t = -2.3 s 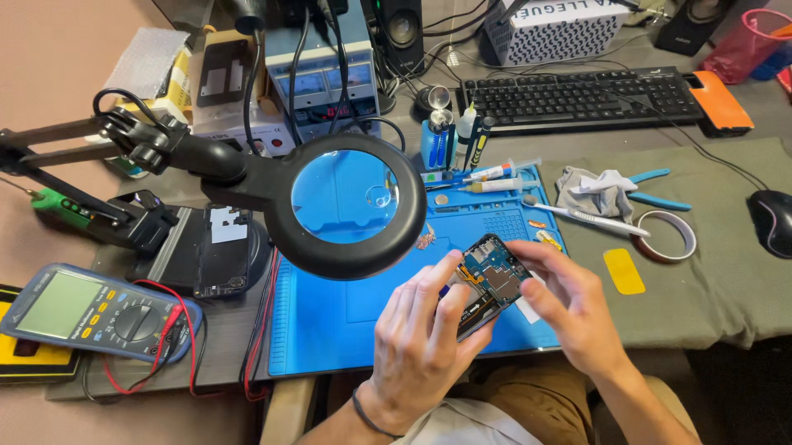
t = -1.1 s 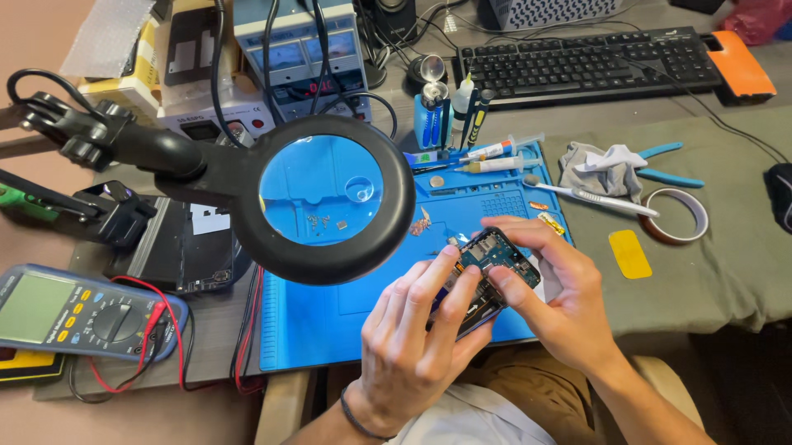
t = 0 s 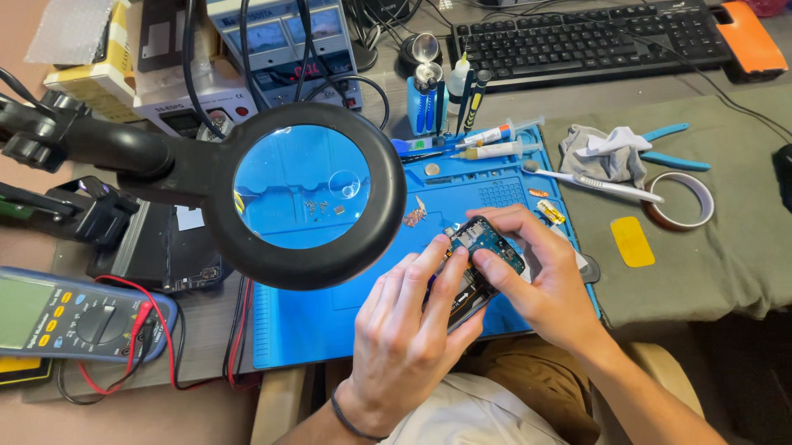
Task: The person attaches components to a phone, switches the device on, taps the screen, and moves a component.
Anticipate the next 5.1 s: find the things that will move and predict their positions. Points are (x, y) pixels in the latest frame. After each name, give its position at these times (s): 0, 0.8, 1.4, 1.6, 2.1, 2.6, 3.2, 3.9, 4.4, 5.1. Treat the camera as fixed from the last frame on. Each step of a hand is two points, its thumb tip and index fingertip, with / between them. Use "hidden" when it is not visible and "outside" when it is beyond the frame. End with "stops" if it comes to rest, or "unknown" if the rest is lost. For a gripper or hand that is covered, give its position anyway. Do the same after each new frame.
left hand: (483, 293)/(462, 259) (483, 297)/(464, 256) (483, 299)/(466, 258) (483, 299)/(464, 259) (482, 298)/(464, 263) (483, 297)/(464, 255) (493, 308)/(468, 260) (491, 310)/(467, 261) (493, 313)/(469, 265) (498, 317)/(475, 270)
right hand: (483, 262)/(479, 242) (485, 263)/(484, 244) (485, 264)/(487, 245) (486, 264)/(490, 243) (487, 265)/(489, 243) (486, 264)/(488, 244) (489, 265)/(487, 245) (488, 269)/(493, 249) (489, 267)/(490, 252) (503, 264)/(491, 250)

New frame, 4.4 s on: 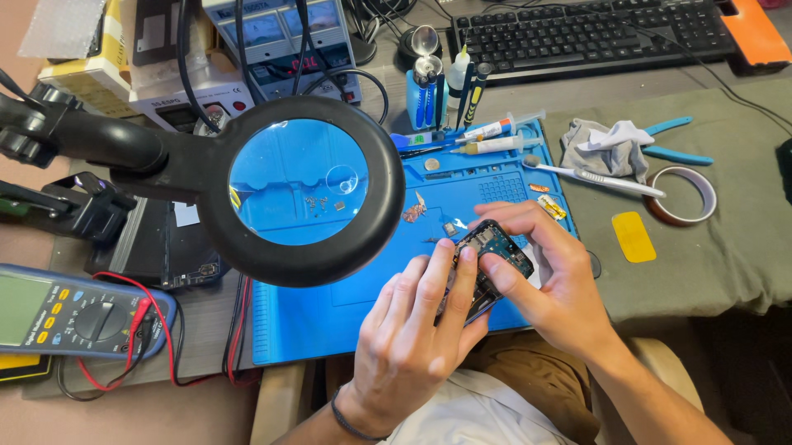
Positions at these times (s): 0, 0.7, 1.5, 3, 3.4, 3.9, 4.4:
black smartphone with exposed circuit board: (478, 276) (479, 276) (478, 275) (473, 271) (472, 271) (442, 265) (429, 257)
left hand: (493, 310)/(469, 261) (498, 314)/(475, 266) (494, 309)/(475, 267) (490, 300)/(473, 275) (490, 299)/(472, 274) (424, 252)/(455, 251) (392, 249)/(437, 230)
right hand: (489, 264)/(490, 248) (503, 260)/(491, 246) (493, 265)/(494, 246) (490, 263)/(475, 245) (490, 264)/(479, 248) (543, 246)/(501, 239) (442, 321)/(445, 278)

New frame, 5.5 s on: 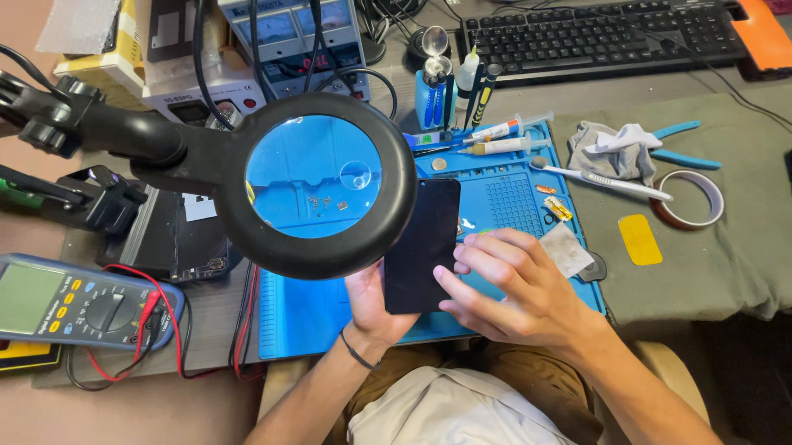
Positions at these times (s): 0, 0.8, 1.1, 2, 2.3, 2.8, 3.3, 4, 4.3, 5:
black smartphone with exposed circuit board: (421, 247) (432, 256) (434, 259) (441, 264) stops
left hand: (378, 242)/(417, 221) (403, 244)/(447, 226) (403, 244)/(443, 227) (403, 243)/(467, 236) (401, 243)/(466, 234) (404, 251)/(439, 225) (406, 250)/(438, 220) (404, 241)/(451, 222) (401, 243)/(450, 225) (399, 248)/(447, 234)
right hand: (446, 305)/(440, 280) (473, 257)/(470, 241) (470, 260)/(471, 254) (462, 270)/(460, 263) (485, 243)/(477, 242) (483, 266)/(484, 234) (483, 266)/(483, 229) (473, 262)/(463, 248) stops

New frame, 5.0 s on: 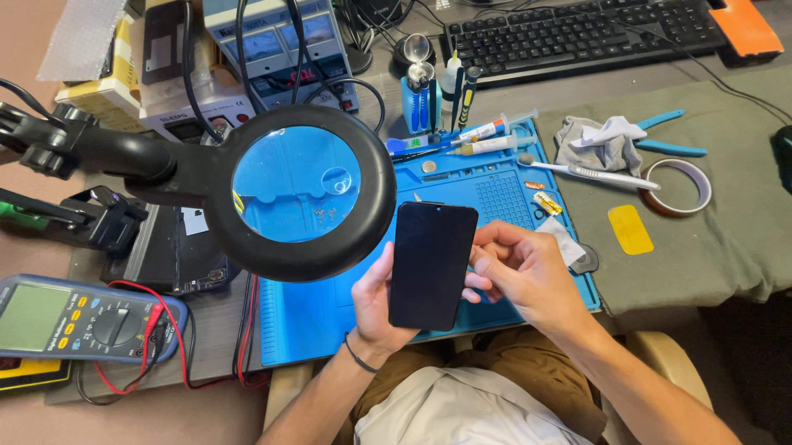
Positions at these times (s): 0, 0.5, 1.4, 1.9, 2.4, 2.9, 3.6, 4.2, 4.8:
left hand: (391, 252)/(437, 236) (389, 238)/(452, 228) (393, 250)/(428, 229) (391, 248)/(437, 238) (391, 253)/(426, 230) (392, 255)/(422, 230) (391, 253)/(425, 230) (398, 251)/(429, 219) (403, 256)/(432, 222)
right hand: (463, 266)/(455, 253) (487, 237)/(474, 236) (463, 300)/(445, 280) (452, 324)/(443, 290) (457, 305)/(443, 275) (457, 304)/(441, 273) (456, 304)/(442, 274) (473, 277)/(464, 236) (459, 310)/(446, 285)

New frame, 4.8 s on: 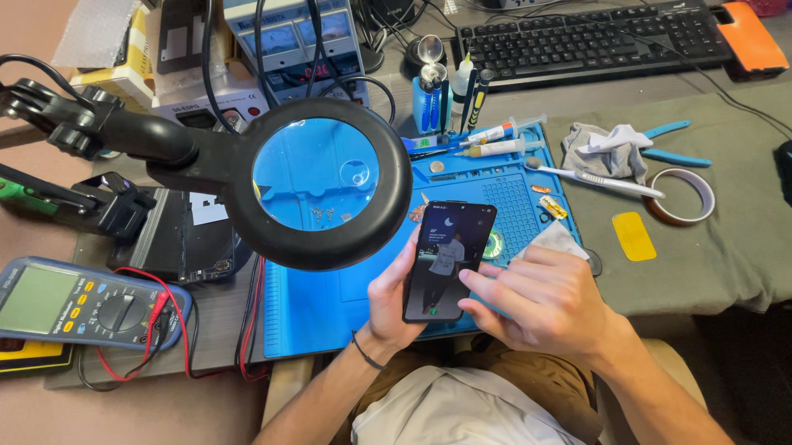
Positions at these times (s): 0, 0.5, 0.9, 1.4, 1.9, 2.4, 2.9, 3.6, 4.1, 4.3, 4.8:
left hand: (412, 253)/(441, 221) (417, 250)/(451, 226) (421, 248)/(455, 244) (406, 241)/(476, 244) (404, 238)/(477, 248) (404, 242)/(448, 228) (404, 244)/(448, 229) (405, 244)/(444, 226) (412, 245)/(450, 224) (415, 245)/(455, 229) (412, 240)/(477, 243)
right hand: (469, 307)/(457, 282) (475, 287)/(462, 248) (470, 299)/(454, 267) (454, 335)/(448, 299) (457, 332)/(445, 301) (472, 281)/(471, 248) (469, 283)/(469, 252) (473, 281)/(483, 268) (471, 282)/(474, 260) (469, 283)/(473, 253) (458, 329)/(447, 294)

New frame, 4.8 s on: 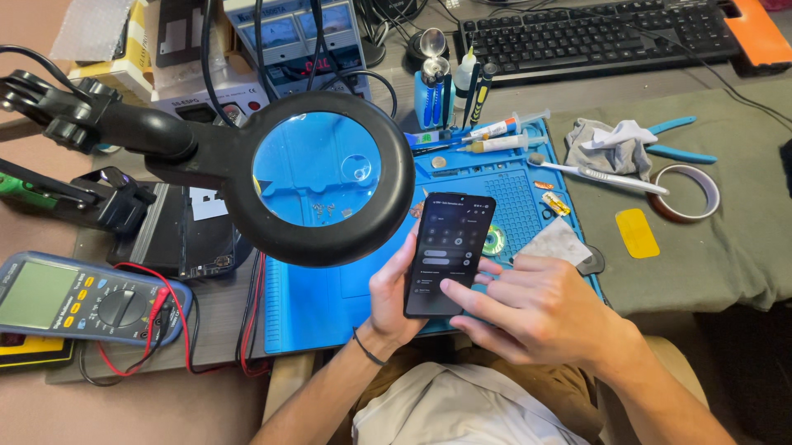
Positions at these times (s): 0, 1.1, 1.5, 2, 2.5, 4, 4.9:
left hand: (413, 237)/(479, 240) (412, 242)/(448, 218) (419, 246)/(457, 230) (416, 244)/(455, 226) (413, 242)/(453, 223) (402, 235)/(476, 234) (402, 233)/(476, 233)
right hand: (460, 327)/(449, 291) (468, 278)/(471, 240) (457, 291)/(459, 241) (473, 286)/(479, 246) (475, 293)/(482, 267) (469, 307)/(484, 286) (469, 306)/(484, 287)

